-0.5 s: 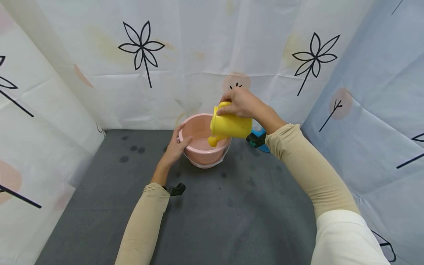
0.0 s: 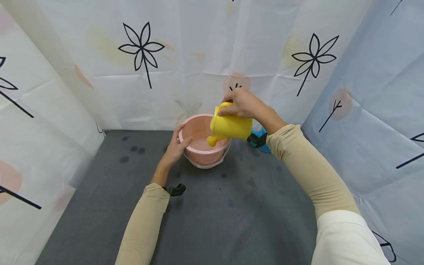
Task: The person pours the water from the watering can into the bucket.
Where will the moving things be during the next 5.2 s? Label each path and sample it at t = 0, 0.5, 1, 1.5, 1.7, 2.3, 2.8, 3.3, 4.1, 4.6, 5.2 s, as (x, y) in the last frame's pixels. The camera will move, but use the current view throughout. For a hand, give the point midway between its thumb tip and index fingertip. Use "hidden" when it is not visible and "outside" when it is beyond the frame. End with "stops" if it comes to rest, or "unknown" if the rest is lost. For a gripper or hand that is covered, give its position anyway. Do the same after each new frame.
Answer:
yellow watering can: (232, 125) (231, 124) (228, 126) (227, 124) (227, 121) (225, 115) (224, 112) (226, 115) (239, 120) (245, 126) (249, 132)
right hand: (219, 112) (218, 111) (213, 113) (212, 111) (211, 109) (208, 103) (207, 100) (210, 101) (233, 103) (246, 110) (259, 119)

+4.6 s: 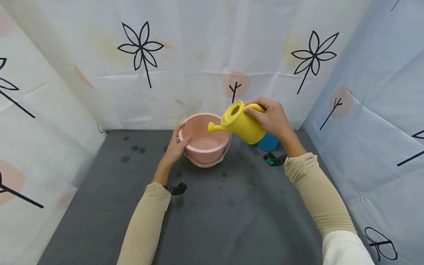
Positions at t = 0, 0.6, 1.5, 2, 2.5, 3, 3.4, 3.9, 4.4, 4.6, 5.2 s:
yellow watering can: (244, 124) (248, 130) (252, 137) (269, 144) (292, 148) (309, 151) (311, 152) (308, 155) stops
right hand: (245, 108) (259, 117) (270, 131) (289, 140) (314, 148) (330, 155) (331, 156) (327, 160) (320, 165) (318, 164) (323, 159)

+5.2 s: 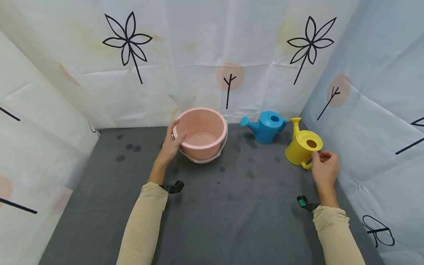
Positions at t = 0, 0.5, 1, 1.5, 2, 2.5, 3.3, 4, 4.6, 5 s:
blue watering can: (268, 127) (268, 127) (268, 127) (268, 127) (266, 128) (264, 129) (259, 132) (257, 133) (259, 131) (260, 128)
right hand: (321, 152) (309, 134) (289, 123) (284, 118) (281, 122) (277, 128) (271, 138) (272, 132) (275, 126) (276, 123)

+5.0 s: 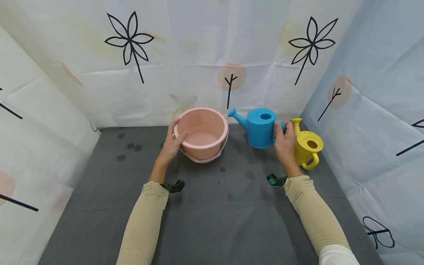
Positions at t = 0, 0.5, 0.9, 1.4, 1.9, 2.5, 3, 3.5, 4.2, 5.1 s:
blue watering can: (261, 128) (255, 127) (250, 128) (250, 127) (251, 125) (250, 123) (249, 123) stops
right hand: (277, 123) (272, 120) (266, 120) (266, 117) (264, 113) (262, 110) (259, 108) (257, 108) (257, 107) (254, 105)

